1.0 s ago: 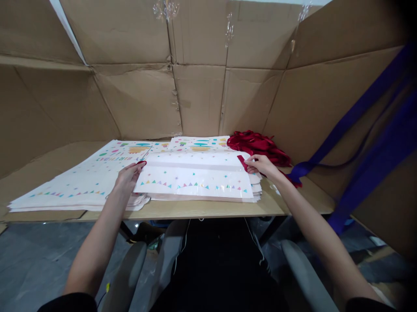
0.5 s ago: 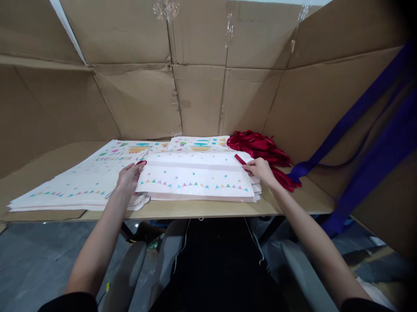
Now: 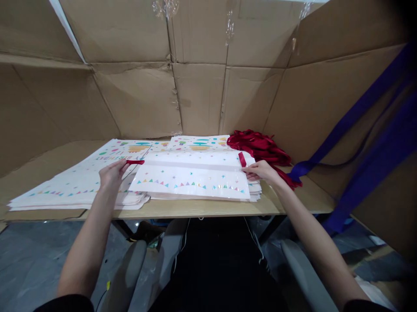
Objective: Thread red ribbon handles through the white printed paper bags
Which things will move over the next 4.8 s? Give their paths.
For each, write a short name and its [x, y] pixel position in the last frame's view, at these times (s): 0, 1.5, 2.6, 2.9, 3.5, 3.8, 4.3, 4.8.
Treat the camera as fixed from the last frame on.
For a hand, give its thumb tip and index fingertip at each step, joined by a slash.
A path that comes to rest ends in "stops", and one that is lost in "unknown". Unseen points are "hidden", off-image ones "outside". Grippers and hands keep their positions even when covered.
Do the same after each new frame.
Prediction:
white printed paper bag: [191, 175] [189, 174] [189, 173] [191, 173] [203, 163] stops
red ribbon: [135, 162] [133, 163] [135, 163] [135, 162] [151, 153] [152, 157] stops
left hand: [126, 163]/[124, 161] [123, 164]/[120, 161] [128, 165]/[126, 162] [126, 162]/[123, 160] [144, 151]/[141, 148] [143, 158]/[143, 157] [155, 162]/[153, 160] [157, 161]/[158, 161]
right hand: [241, 171]/[244, 173] [239, 171]/[243, 168] [241, 163]/[243, 168] [238, 165]/[243, 167] [250, 152]/[253, 154] [255, 154]/[255, 158] [253, 161]/[252, 162] [245, 156]/[248, 148]

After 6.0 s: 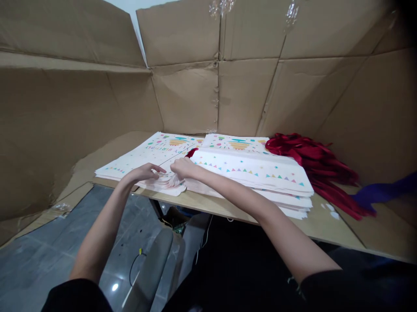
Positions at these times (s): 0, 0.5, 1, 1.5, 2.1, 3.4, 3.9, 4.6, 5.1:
white printed paper bag: [150, 159] [149, 157] [145, 152] [130, 118] [223, 158] [245, 159] stops
thin metal threading rod: [167, 160] [162, 159] [143, 117] [56, 37] [293, 109] [280, 99] [282, 104] hidden hidden
left hand: [157, 176]/[165, 174] [159, 176]/[160, 177] [144, 149]/[142, 149] [112, 102]/[110, 90] [251, 169]/[250, 170] [265, 128]/[264, 130] [268, 131]/[267, 134] [248, 123]/[250, 123] [217, 113]/[217, 113]
right hand: [179, 176]/[175, 172] [180, 173]/[180, 166] [173, 165]/[173, 162] [167, 110]/[162, 109] [277, 156]/[268, 150] unknown

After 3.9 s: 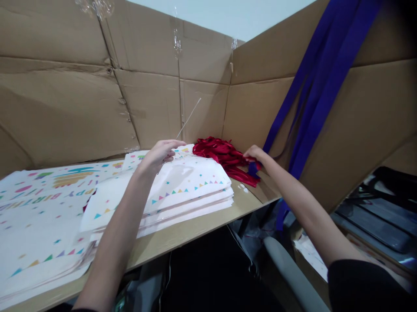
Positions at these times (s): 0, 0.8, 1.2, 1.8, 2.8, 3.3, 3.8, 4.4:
red ribbon: hidden [179, 152] [176, 151] [174, 146] [196, 162] [215, 217] [207, 239] [208, 237]
thin metal threading rod: [188, 119] hidden hidden hidden hidden [216, 118] [234, 145] [235, 148]
left hand: [185, 144]/[185, 146] [167, 138]/[168, 138] [125, 131]/[124, 131] [107, 130]/[109, 130] [162, 132]/[163, 134] [191, 161]/[177, 164] [181, 157]/[177, 157] [182, 156]/[179, 157]
right hand: [240, 155]/[243, 154] [197, 168]/[194, 172] [229, 167]/[225, 169] unknown

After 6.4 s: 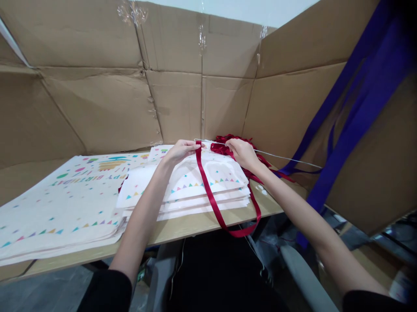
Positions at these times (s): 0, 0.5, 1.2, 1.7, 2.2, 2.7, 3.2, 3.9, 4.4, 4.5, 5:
white printed paper bag: [182, 177] [182, 177] [182, 177] [179, 177] [150, 181] [149, 182] [147, 182] stops
red ribbon: [225, 228] [228, 227] [231, 227] [241, 224] [239, 221] [236, 221] [232, 223] [233, 223] [234, 224] [234, 224] [239, 225]
thin metal threading rod: [262, 153] [238, 162] [247, 168] [294, 174] hidden hidden hidden hidden hidden hidden [286, 176]
left hand: [202, 146]/[203, 148] [204, 138]/[207, 139] [211, 142]/[214, 142] [225, 172]/[224, 164] [202, 176]/[201, 168] [200, 173]/[201, 167] [201, 172]/[205, 169] [210, 175]/[204, 166] [203, 173]/[207, 174] stops
right hand: [232, 146]/[226, 148] [225, 152]/[218, 152] [212, 148]/[211, 148] [228, 152]/[234, 153] [208, 165]/[213, 164] [206, 164]/[210, 163] [203, 160]/[206, 160] [203, 166]/[202, 165] [203, 167]/[204, 167] [204, 167]/[204, 167] [217, 167]/[221, 167]

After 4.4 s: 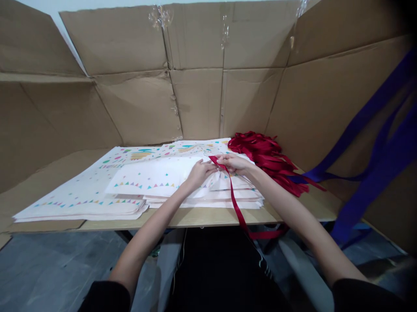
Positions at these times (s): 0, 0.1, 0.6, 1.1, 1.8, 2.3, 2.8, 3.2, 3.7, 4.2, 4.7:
red ribbon: [242, 223] [243, 223] [248, 225] [254, 225] [254, 225] [247, 219] [241, 218] [241, 217] [249, 206] stops
thin metal threading rod: hidden hidden [310, 180] [305, 178] [298, 174] [284, 170] [274, 179] [266, 172] [261, 169] [240, 170] [234, 168]
left hand: [216, 169]/[220, 171] [216, 167]/[220, 170] [215, 166]/[218, 169] [214, 167]/[218, 167] [217, 168]/[220, 167] [212, 180]/[214, 168] [210, 180]/[214, 168] [212, 180]/[218, 171] [215, 181]/[221, 171] stops
right hand: [216, 163]/[216, 163] [216, 163]/[217, 163] [230, 164]/[234, 165] [232, 168]/[236, 169] [229, 170]/[231, 170] [224, 170]/[223, 171] [226, 167]/[224, 165] [245, 170]/[243, 172] [220, 166]/[218, 169] [253, 170]/[253, 171] [250, 166]/[250, 170]

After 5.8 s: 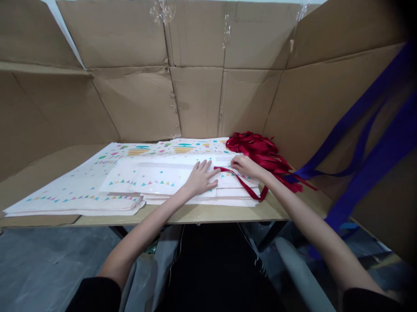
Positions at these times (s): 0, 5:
white printed paper bag: [158, 175] [216, 99]
red ribbon: [249, 190] [193, 81]
left hand: [217, 181]/[219, 170] [125, 88]/[118, 82]
right hand: [232, 165]/[231, 168] [239, 128]/[239, 126]

